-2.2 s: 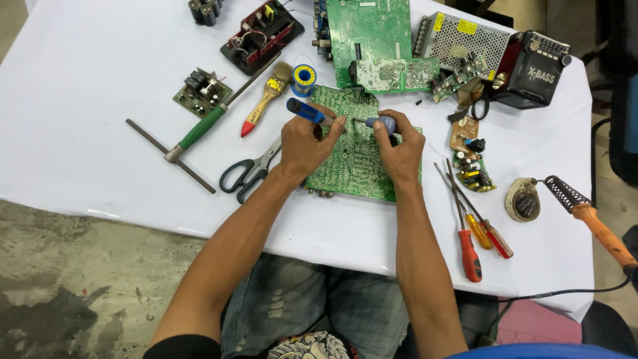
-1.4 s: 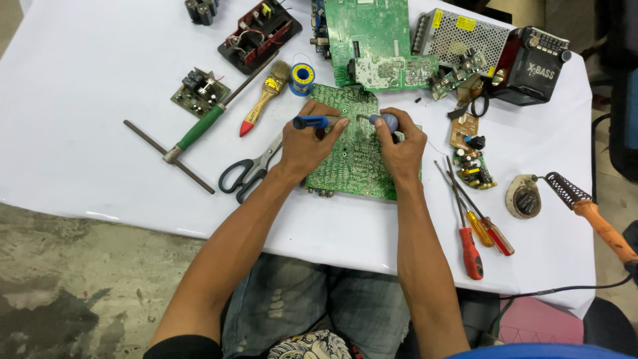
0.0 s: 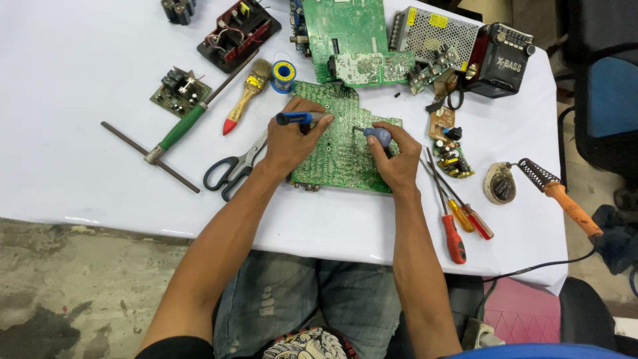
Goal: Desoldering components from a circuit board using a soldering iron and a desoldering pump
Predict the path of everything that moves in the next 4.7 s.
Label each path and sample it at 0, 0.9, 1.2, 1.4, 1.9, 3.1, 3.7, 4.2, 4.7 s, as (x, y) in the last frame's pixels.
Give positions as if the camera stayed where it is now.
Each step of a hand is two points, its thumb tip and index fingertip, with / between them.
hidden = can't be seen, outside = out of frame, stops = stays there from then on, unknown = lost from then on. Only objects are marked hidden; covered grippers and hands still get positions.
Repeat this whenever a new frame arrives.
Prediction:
right hand: (370, 137)/(374, 123) (371, 135)/(375, 123) (371, 134)/(374, 122) (371, 135)/(375, 122) (372, 130)/(378, 119) (366, 137)/(369, 124) (376, 136)/(377, 127) (385, 133)/(386, 126) (373, 136)/(378, 127)

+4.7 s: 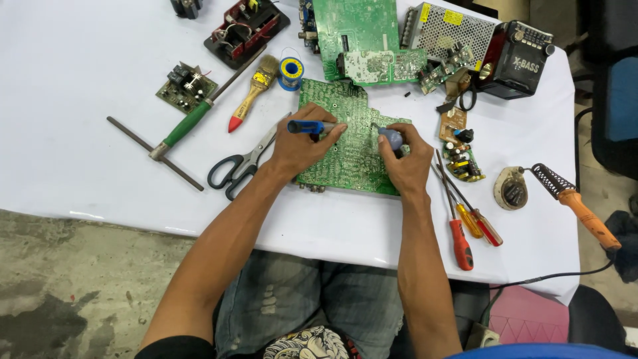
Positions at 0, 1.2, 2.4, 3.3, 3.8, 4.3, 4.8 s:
blue desoldering pump: (311, 128) (294, 119) (299, 115) (296, 119) (300, 119) (306, 93) (313, 87)
blue-grey soldering iron: (392, 138) (368, 142) (375, 129) (363, 120) (346, 128) (361, 118) (374, 119)
left hand: (343, 125)/(334, 121) (327, 107)/(316, 118) (325, 109)/(310, 125) (330, 103)/(311, 115) (333, 112)/(312, 111) (327, 108)/(320, 95) (337, 115)/(327, 107)
right hand: (382, 137)/(387, 127) (358, 147)/(362, 131) (368, 135)/(378, 117) (353, 123)/(358, 108) (336, 137)/(340, 113) (353, 123)/(360, 103) (368, 117)/(371, 108)

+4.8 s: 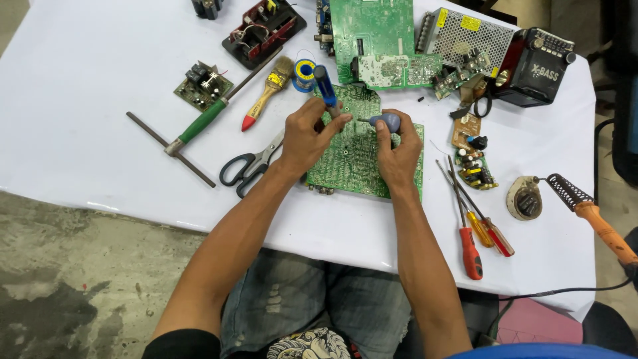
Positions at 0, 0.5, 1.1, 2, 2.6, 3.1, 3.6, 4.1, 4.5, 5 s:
blue desoldering pump: (327, 90) (328, 95) (341, 101) (354, 106) (346, 127) (350, 125) (345, 122) (334, 111) stops
blue-grey soldering iron: (387, 123) (392, 124) (404, 131) (428, 143) (431, 148) (442, 151) (435, 150) (446, 150) stops
left hand: (350, 117)/(340, 110) (354, 120)/(343, 115) (362, 135)/(349, 134) (368, 139)/(358, 132) (371, 148)/(372, 135) (370, 148)/(371, 136) (367, 139)/(366, 127) (360, 129)/(354, 120) stops
right hand: (381, 121)/(384, 112) (386, 122)/(386, 120) (400, 126)/(399, 127) (423, 139)/(421, 137) (424, 141)/(422, 144) (444, 141)/(438, 144) (432, 141)/(430, 142) (441, 142)/(443, 140) (445, 145)/(445, 143) (439, 144)/(442, 140)

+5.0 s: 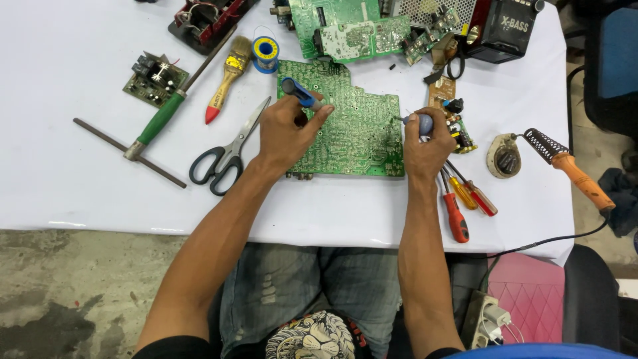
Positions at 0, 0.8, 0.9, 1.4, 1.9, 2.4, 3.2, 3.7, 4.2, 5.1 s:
blue desoldering pump: (302, 95) (310, 101) (307, 100) (317, 109) (311, 103) (310, 100) (306, 100) (308, 99) (310, 102) (313, 112)
blue-grey soldering iron: (421, 124) (393, 120) (392, 121) (380, 131) (381, 130) (376, 129) (380, 124) (386, 125) (373, 128) (363, 127)
left hand: (328, 109)/(320, 100) (334, 115)/(329, 101) (335, 116)/(332, 101) (343, 130)/(341, 114) (336, 118)/(333, 102) (333, 114)/(327, 100) (328, 107)/(320, 96) (330, 109)/(322, 100) (331, 112)/(324, 100) (329, 109)/(324, 95)
right hand: (414, 115)/(417, 111) (386, 119)/(391, 108) (385, 120)/(389, 108) (370, 131)/(369, 122) (370, 129)/(371, 118) (366, 130)/(366, 117) (370, 123)/(375, 109) (380, 121)/(379, 115) (362, 131)/(366, 117) (352, 136)/(358, 113)

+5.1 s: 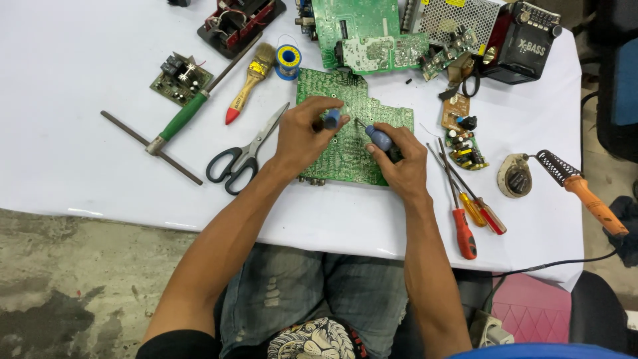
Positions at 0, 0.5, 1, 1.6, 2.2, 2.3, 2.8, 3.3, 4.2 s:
blue desoldering pump: (331, 120) (319, 103) (344, 52) (341, 61) (350, 72) (346, 68) (351, 69) (346, 67) (348, 62)
blue-grey soldering iron: (379, 138) (383, 109) (386, 98) (378, 110) (374, 111) (377, 108) (382, 107) (381, 109) (379, 113)
left hand: (347, 118)/(344, 104) (339, 110)/(334, 98) (359, 78)/(346, 74) (354, 82)/(342, 78) (355, 86)/(349, 81) (355, 84)/(348, 82) (360, 87)/(351, 85) (359, 87)/(347, 86) (360, 89)/(348, 89)
right hand: (367, 145)/(375, 123) (374, 111)/(381, 96) (378, 98)/(381, 85) (367, 115)/(373, 96) (363, 115)/(368, 96) (366, 112)/(372, 93) (371, 112)/(378, 94) (369, 112)/(376, 95) (369, 116)/(375, 101)

